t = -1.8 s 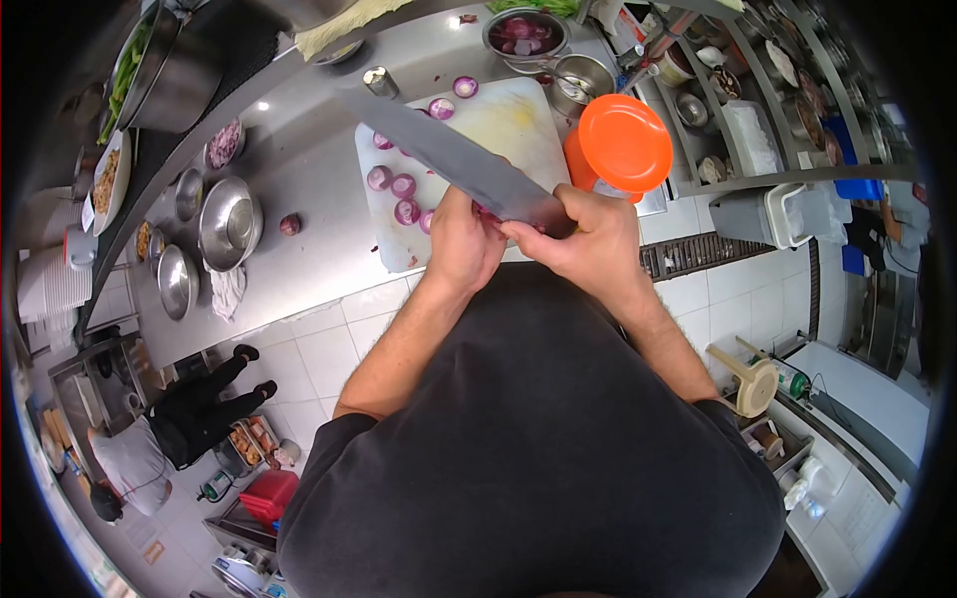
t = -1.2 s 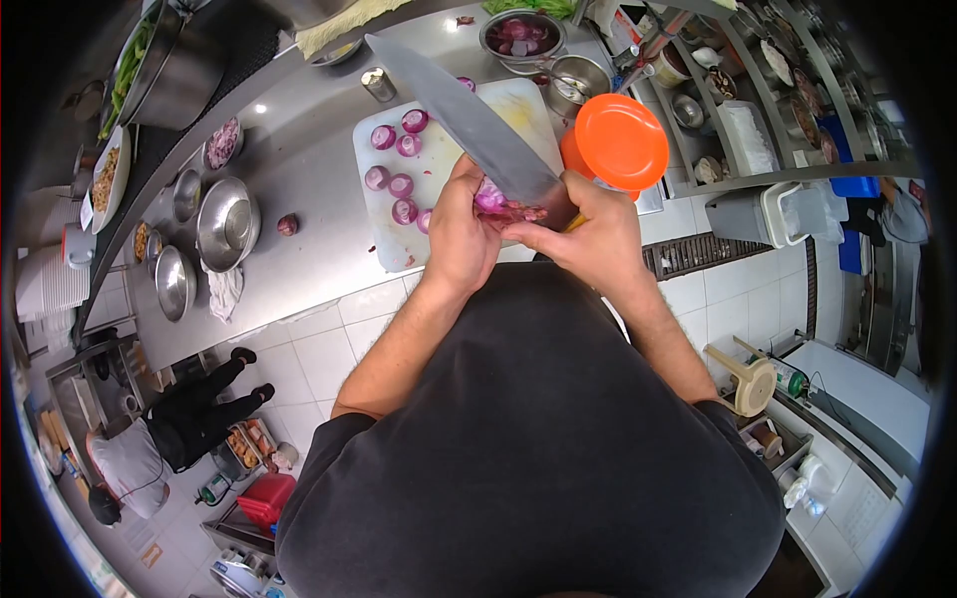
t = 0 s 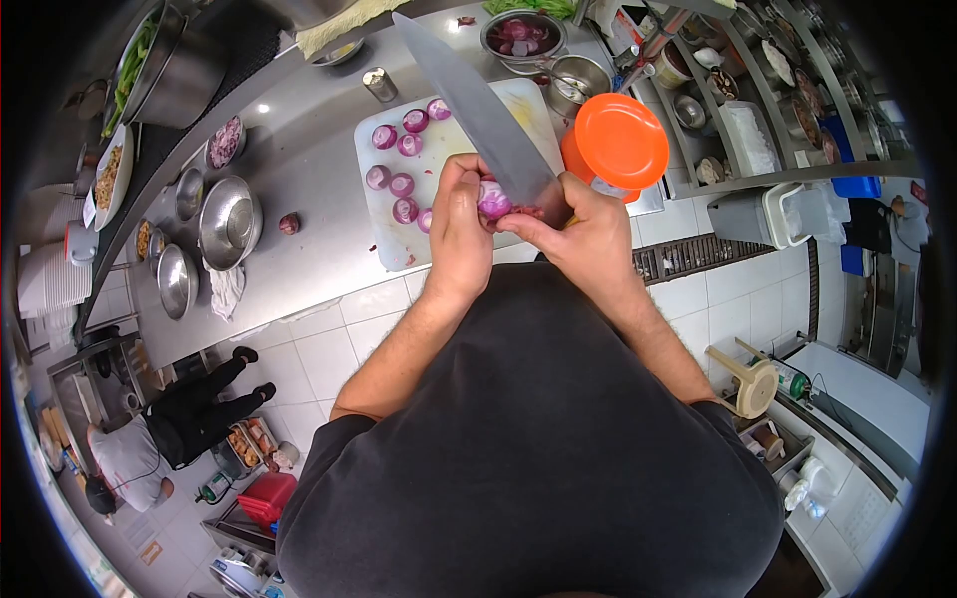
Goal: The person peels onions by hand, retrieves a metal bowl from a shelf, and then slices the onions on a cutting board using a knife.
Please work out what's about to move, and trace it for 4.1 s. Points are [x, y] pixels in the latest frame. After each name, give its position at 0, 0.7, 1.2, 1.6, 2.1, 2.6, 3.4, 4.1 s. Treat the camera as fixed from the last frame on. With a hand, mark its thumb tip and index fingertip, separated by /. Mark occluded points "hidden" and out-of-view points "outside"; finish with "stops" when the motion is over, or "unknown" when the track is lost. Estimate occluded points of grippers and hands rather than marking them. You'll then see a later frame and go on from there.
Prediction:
large chef's knife with yellow handle: [498, 138] [488, 143] [486, 148] [519, 122] [526, 131] [522, 131] [500, 137] [516, 136]
red onion with trimmed ends: [493, 200] [494, 199] [496, 201] [506, 185] [504, 188] [501, 187] [494, 197] [494, 179]
left hand: [465, 178]/[496, 161] [471, 176]/[499, 156] [472, 174]/[503, 154] [484, 151]/[517, 163] [483, 159]/[516, 167] [462, 154]/[514, 162] [467, 150]/[507, 171] [474, 151]/[497, 156]
right hand: [504, 227]/[553, 218] [501, 225]/[556, 215] [507, 215]/[543, 196] [524, 200]/[551, 209] [530, 211]/[563, 221] [528, 199]/[555, 214] [514, 206]/[527, 206] [528, 220]/[540, 223]

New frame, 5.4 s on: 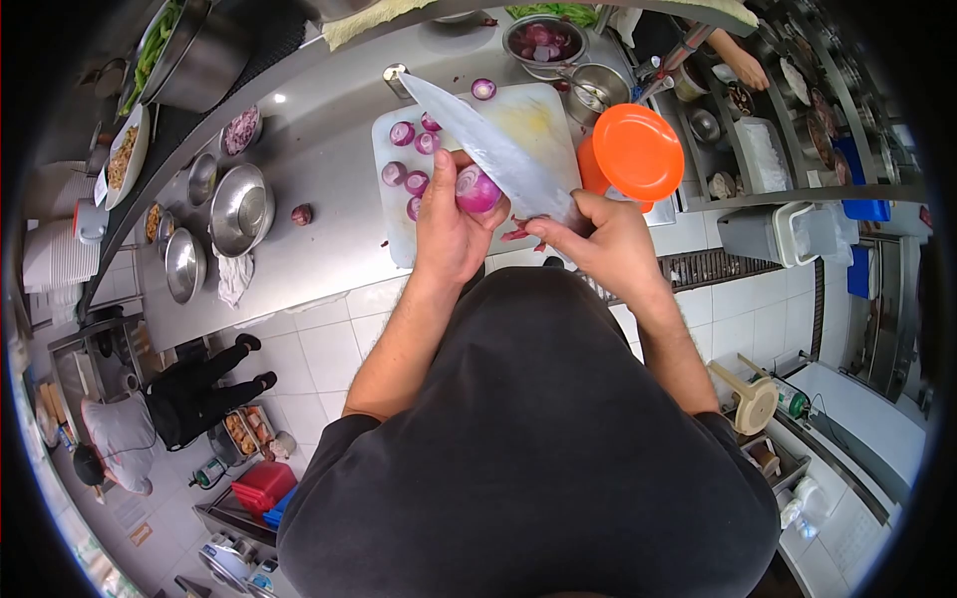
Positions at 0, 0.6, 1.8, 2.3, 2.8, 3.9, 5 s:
large chef's knife with yellow handle: [508, 167] [506, 164] [494, 156] [491, 155] [488, 155] [509, 149] [522, 158]
red onion with trimmed ends: [477, 188] [484, 191] [478, 186] [474, 184] [476, 186] [501, 204] [496, 185]
left hand: [427, 152]/[483, 151] [441, 149]/[494, 153] [426, 145]/[489, 149] [417, 141]/[486, 151] [420, 147]/[486, 150] [488, 163]/[509, 168] [485, 171]/[490, 163]
right hand: [532, 230]/[559, 228] [528, 231]/[573, 232] [516, 216]/[557, 212] [511, 217]/[558, 212] [507, 220]/[547, 204] [519, 212]/[547, 216] [537, 222]/[571, 230]

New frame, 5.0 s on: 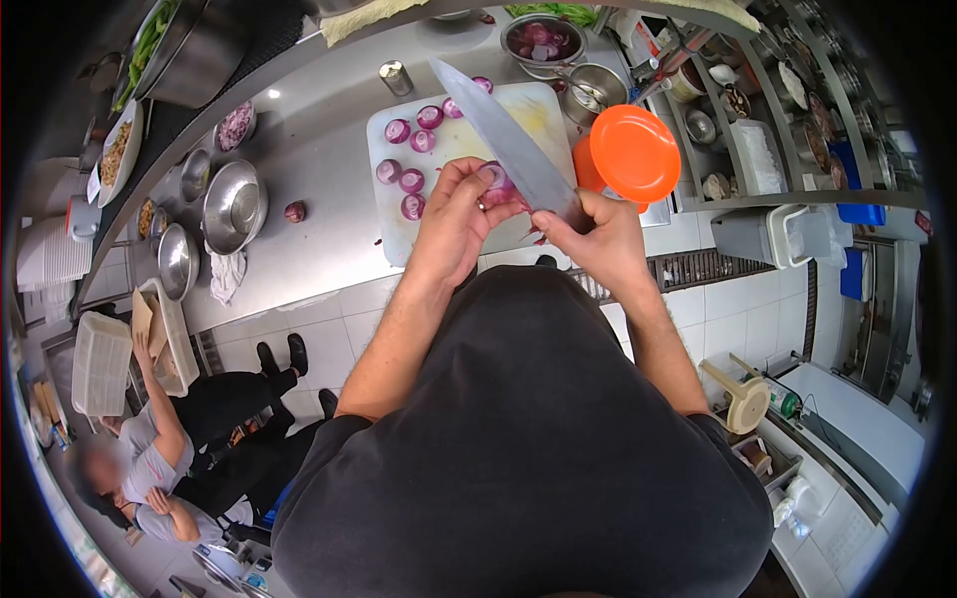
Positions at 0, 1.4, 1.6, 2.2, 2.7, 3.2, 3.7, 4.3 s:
large chef's knife with yellow handle: [520, 158] [502, 162] [502, 162] [504, 154] [502, 151] [521, 138] [523, 134] [504, 157]
red onion with trimmed ends: [493, 185] [481, 194] [483, 192] [499, 203] [500, 199] [506, 187] [513, 193] [485, 200]
left hand: [483, 171]/[487, 163] [448, 157]/[488, 168] [452, 158]/[484, 182] [479, 166]/[513, 192] [490, 169]/[507, 189] [480, 152]/[505, 187] [489, 167]/[509, 176] [480, 177]/[493, 185]
right hand: [534, 224]/[568, 231] [525, 223]/[572, 224] [525, 223]/[574, 224] [525, 215]/[578, 213] [525, 212]/[569, 213] [535, 213]/[565, 212] [527, 206]/[567, 208] [517, 217]/[550, 215]

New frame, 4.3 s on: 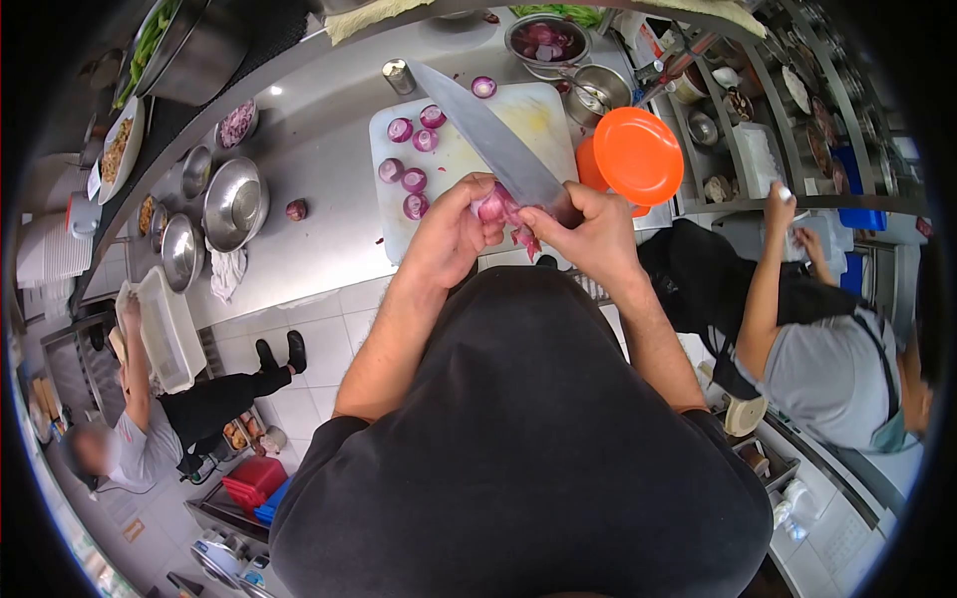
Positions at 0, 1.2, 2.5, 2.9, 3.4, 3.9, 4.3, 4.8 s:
large chef's knife with yellow handle: [508, 158] [539, 142] [512, 146] [504, 145] [505, 142] [504, 141] [509, 137] [523, 139]
red onion with trimmed ends: [489, 202] [479, 186] [475, 172] [477, 167] [481, 171] [487, 176] [498, 188] [476, 173]
bunch of onion peels: [523, 235] [529, 212] [512, 209] stops
left hand: [484, 178]/[497, 186] [468, 172]/[491, 165] [444, 151]/[483, 157] [441, 143]/[480, 159] [449, 150]/[492, 144] [463, 156]/[498, 150] [481, 167]/[508, 164] [459, 159]/[478, 159]
right hand: [521, 219]/[554, 217] [543, 204]/[563, 221] [524, 203]/[563, 212] [517, 205]/[565, 213] [516, 201]/[563, 211] [520, 203]/[562, 211] [518, 200]/[559, 213] [524, 197]/[544, 210]

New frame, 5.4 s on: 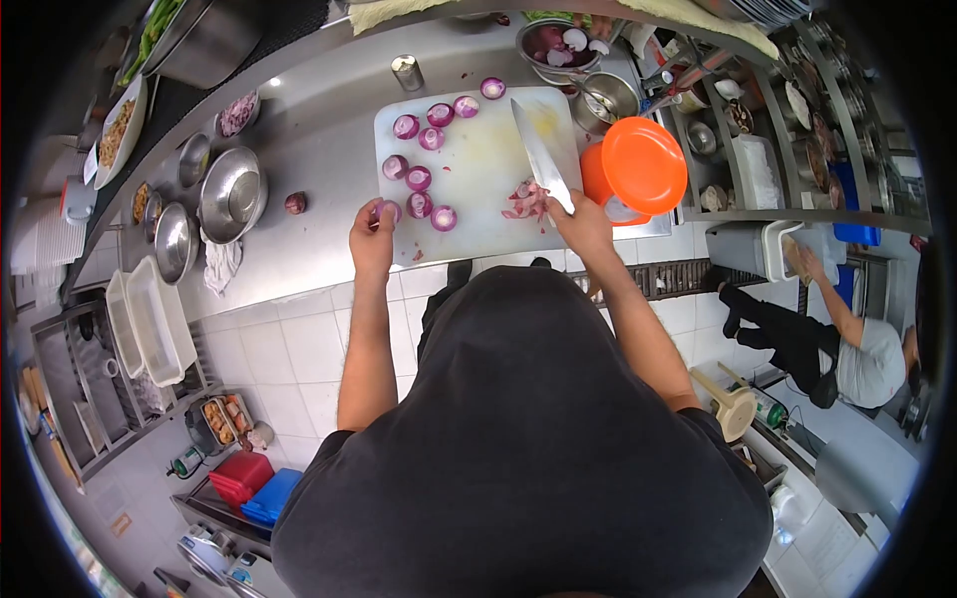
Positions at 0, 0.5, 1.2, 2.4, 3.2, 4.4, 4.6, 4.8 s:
large chef's knife with yellow handle: [546, 169] [549, 172] [562, 188] [519, 249] [554, 215] [552, 270] stops
bunch of onion peels: [526, 200] [526, 200] [536, 192] [547, 164] [580, 34] [563, 48] stops
left hand: [391, 206]/[382, 199] [459, 217]/[451, 184] [540, 234]/[542, 199] [539, 194]/[547, 170] [575, 61]/[583, 50] [548, 103]/[551, 98] [567, 43]/[563, 34] [575, 45]/[570, 31]
right hand: [547, 200]/[566, 204] [560, 220]/[567, 200] [570, 236]/[578, 211] [509, 256]/[522, 244] [546, 257]/[557, 243] [549, 318]/[558, 304] stops

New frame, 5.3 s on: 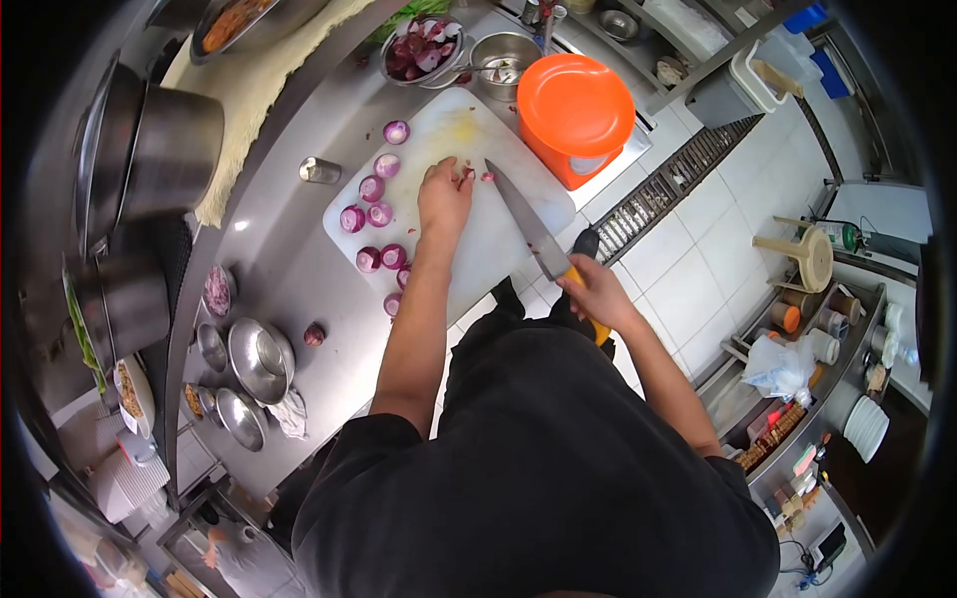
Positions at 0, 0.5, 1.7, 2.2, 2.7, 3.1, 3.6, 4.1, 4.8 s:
large chef's knife with yellow handle: [541, 244] [520, 237] [542, 213] [525, 197] [515, 174] [516, 178] [524, 208] [529, 218] [524, 218]
dark unpeeled red onion: [314, 335] [314, 335] [314, 335] [328, 352] [455, 223] [486, 213] [494, 217] stops
left hand: [470, 178]/[456, 162] [461, 173]/[453, 166] [317, 311]/[301, 303] [327, 353]/[317, 351] [474, 226]/[462, 221] [502, 223]/[489, 217] stops
right hand: [558, 281]/[559, 266] [534, 269]/[535, 253] [569, 262]/[579, 237] [551, 230]/[562, 222] [559, 206]/[564, 192] [559, 206]/[554, 190] [566, 240]/[576, 224] [579, 251]/[583, 233] [581, 249]/[579, 234]

